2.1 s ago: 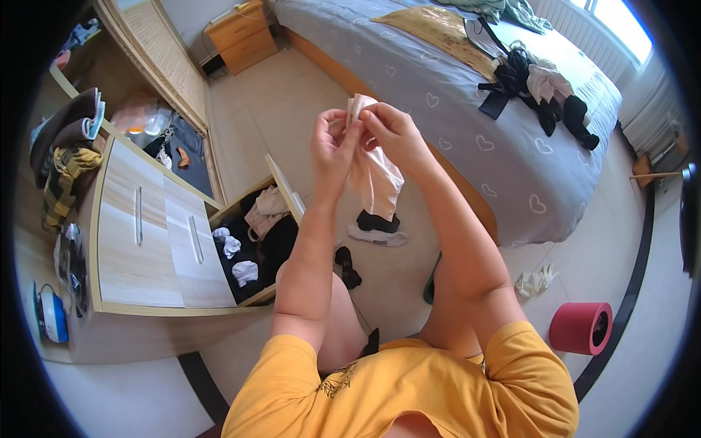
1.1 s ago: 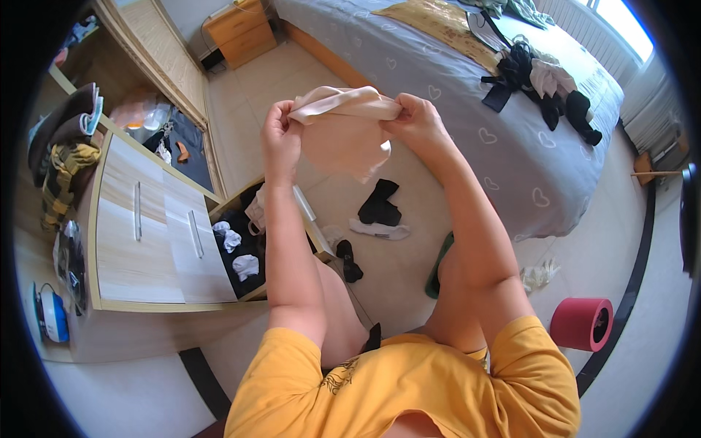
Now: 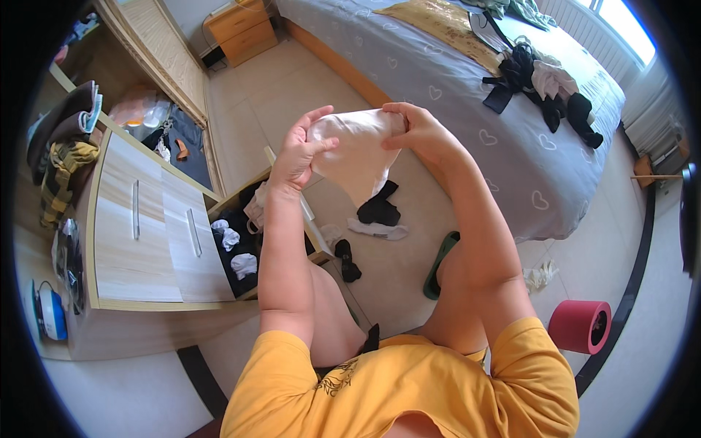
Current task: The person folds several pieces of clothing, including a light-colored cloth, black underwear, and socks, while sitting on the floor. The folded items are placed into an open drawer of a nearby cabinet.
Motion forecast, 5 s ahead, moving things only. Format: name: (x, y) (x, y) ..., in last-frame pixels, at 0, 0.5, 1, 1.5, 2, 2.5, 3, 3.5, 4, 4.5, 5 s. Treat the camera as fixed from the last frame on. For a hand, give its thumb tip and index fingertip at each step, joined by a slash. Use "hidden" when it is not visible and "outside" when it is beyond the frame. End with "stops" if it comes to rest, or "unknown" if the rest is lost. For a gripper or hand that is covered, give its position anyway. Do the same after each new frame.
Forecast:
beige underwear: (356, 149) (361, 151) (366, 145) (355, 142) (356, 138) (288, 166) (247, 191) (249, 203) (260, 205) stops
left hand: (336, 140)/(330, 109) (324, 135)/(327, 133) (347, 135)/(350, 126) (318, 125)/(335, 120) (331, 142)/(336, 128) (294, 150)/(302, 145) (243, 190)/(244, 186) (282, 213)/(276, 198) (277, 177)/(274, 175) (430, 154)/(436, 142) (423, 149)/(429, 135)
right hand: (386, 142)/(381, 116) (386, 128)/(381, 119) (391, 111)/(385, 117) (386, 131)/(382, 116) (402, 125)/(400, 116) (354, 121)/(345, 125) (275, 178)/(271, 161) (284, 204)/(283, 198) (325, 170)/(319, 166) (507, 106)/(520, 95) (516, 79)/(519, 62)

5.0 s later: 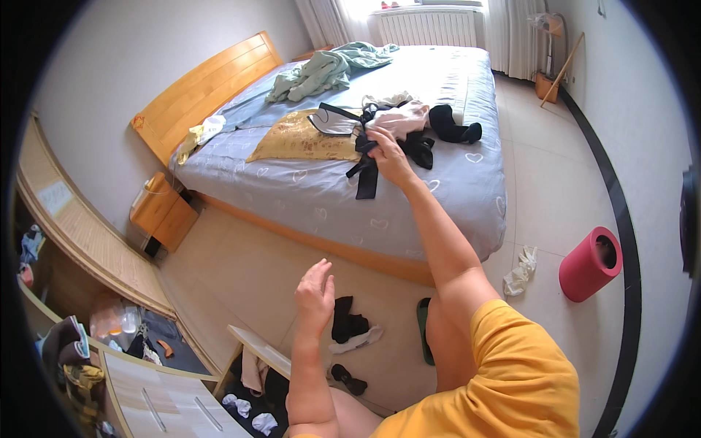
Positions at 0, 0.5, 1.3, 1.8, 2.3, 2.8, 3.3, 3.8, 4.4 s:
pale pink underwear: (399, 119) (270, 289) (273, 291) (302, 313) (265, 312) (259, 318) (283, 306) (289, 297) (290, 296)
left hand: (330, 277)/(328, 263) (276, 270)/(262, 257) (270, 281)/(228, 275) (257, 285)/(257, 280) (207, 305)/(212, 298) (203, 312)/(205, 308) (237, 307)/(235, 307) (256, 309)/(254, 313) (246, 311)/(249, 308)
right hand: (375, 150)/(367, 133) (287, 259)/(269, 249) (271, 277)/(272, 271) (290, 287)/(296, 288) (294, 281)/(294, 276) (307, 253)/(306, 253) (316, 229)/(311, 220) (329, 218)/(319, 211) (319, 223)/(314, 211)

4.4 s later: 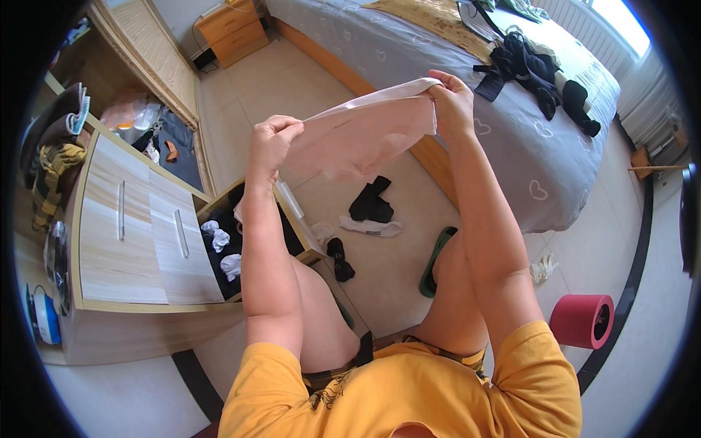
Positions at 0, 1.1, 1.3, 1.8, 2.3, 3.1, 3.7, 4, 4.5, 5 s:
pale pink underwear: (361, 132) (377, 154) (377, 146) (355, 138) (354, 136) (363, 136) (349, 123) (353, 129) (366, 126) (360, 132)
left hand: (298, 126)/(302, 125) (363, 141)/(363, 137) (319, 138)/(325, 134) (267, 137)/(283, 123) (275, 137)/(283, 116) (276, 136)/(281, 121) (255, 119)/(266, 108) (281, 123)/(293, 114) (292, 112)/(298, 111) (328, 104)/(342, 100)
right hand: (430, 85)/(428, 73) (386, 107)/(381, 96) (410, 95)/(405, 84) (447, 103)/(444, 94) (436, 103)/(441, 101) (449, 96)/(448, 87) (432, 91)/(431, 81) (453, 70)/(445, 72) (422, 79)/(414, 85) (396, 81)/(376, 98)

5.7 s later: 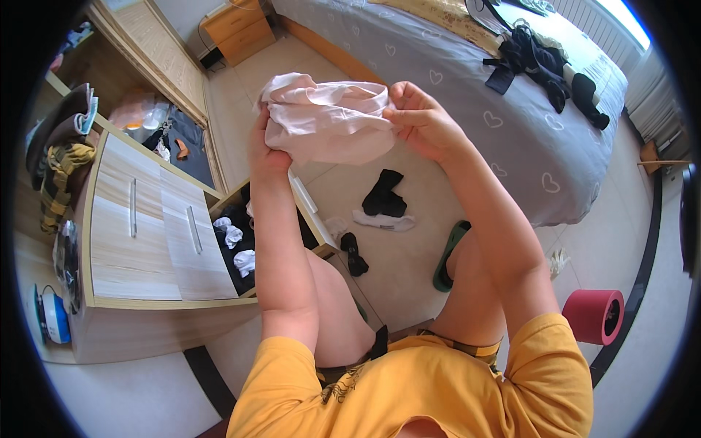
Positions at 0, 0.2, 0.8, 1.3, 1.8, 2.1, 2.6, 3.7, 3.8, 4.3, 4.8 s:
pale pink underwear: (326, 118) (336, 116) (338, 123) (338, 122) (328, 137) (345, 144) (360, 149) (342, 153) (334, 147) (354, 125) (383, 157)
left hand: (265, 104)/(281, 94) (274, 104)/(293, 98) (278, 104)/(295, 99) (267, 100)/(276, 98) (264, 105)/(273, 102) (303, 111)/(305, 109) (359, 132)/(353, 110) (304, 92)/(313, 75) (274, 86)/(282, 71) (254, 104)/(257, 100) (363, 108)/(364, 99)
right hand: (388, 114)/(394, 101) (398, 109)/(397, 98) (390, 118)/(395, 111) (406, 101)/(410, 106) (392, 128)/(390, 127) (387, 127)/(383, 118) (388, 108)/(390, 102) (379, 165)/(381, 156) (388, 149)/(390, 144) (430, 97)/(425, 100) (374, 108)/(377, 108)

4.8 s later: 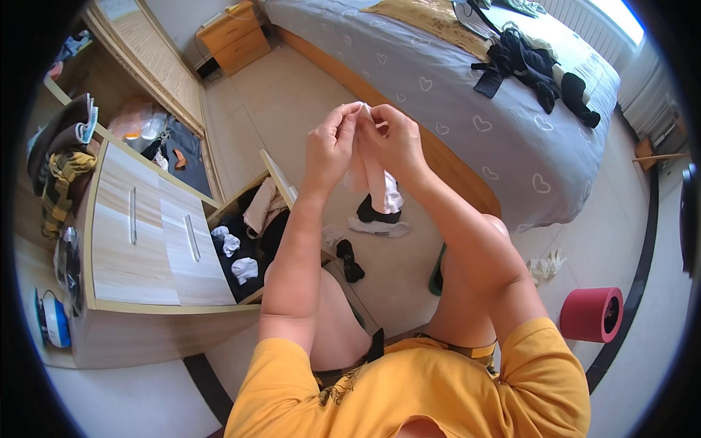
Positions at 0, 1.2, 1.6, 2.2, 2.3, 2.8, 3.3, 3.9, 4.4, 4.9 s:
pale pink underwear: (372, 164) (349, 143) (355, 163) (366, 161) (367, 161) (360, 150) (355, 151) (304, 151) (242, 200) (263, 208)
left hand: (352, 117)/(353, 108) (312, 124)/(306, 109) (328, 130)/(315, 117) (330, 138)/(331, 121) (333, 138)/(336, 121) (322, 137)/(323, 136) (318, 126)/(322, 122) (288, 156)/(288, 141) (225, 199)/(224, 196) (283, 216)/(280, 206)
right hand: (363, 117)/(366, 117) (380, 106)/(383, 102) (379, 139)/(379, 130) (394, 125)/(393, 117) (392, 129)/(390, 121) (394, 130)/(391, 119) (378, 141)/(372, 139) (337, 153)/(336, 133) (264, 187)/(264, 174) (286, 206)/(284, 200)

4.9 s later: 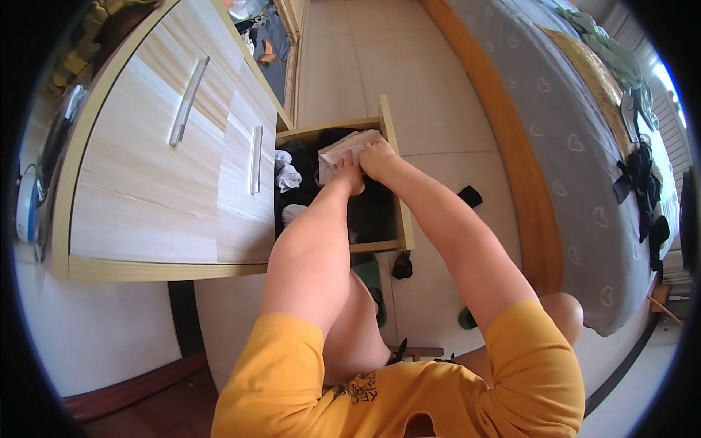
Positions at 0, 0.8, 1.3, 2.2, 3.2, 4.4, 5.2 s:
black bra: (639, 175) (639, 175) (645, 172) (631, 160) (540, 184) (532, 176) (531, 190)
left hand: (355, 175)/(352, 161) (515, 155)/(527, 141) (556, 193)/(565, 183) (543, 187)/(548, 178) (535, 120)/(556, 130) (533, 128)/(533, 125) (540, 137)/(544, 127)
right hand: (364, 167)/(363, 158) (606, 184)/(616, 177) (603, 180)/(607, 165) (619, 162)/(628, 154) (606, 181)/(588, 176) (563, 162)/(562, 151) (559, 175)/(559, 162)

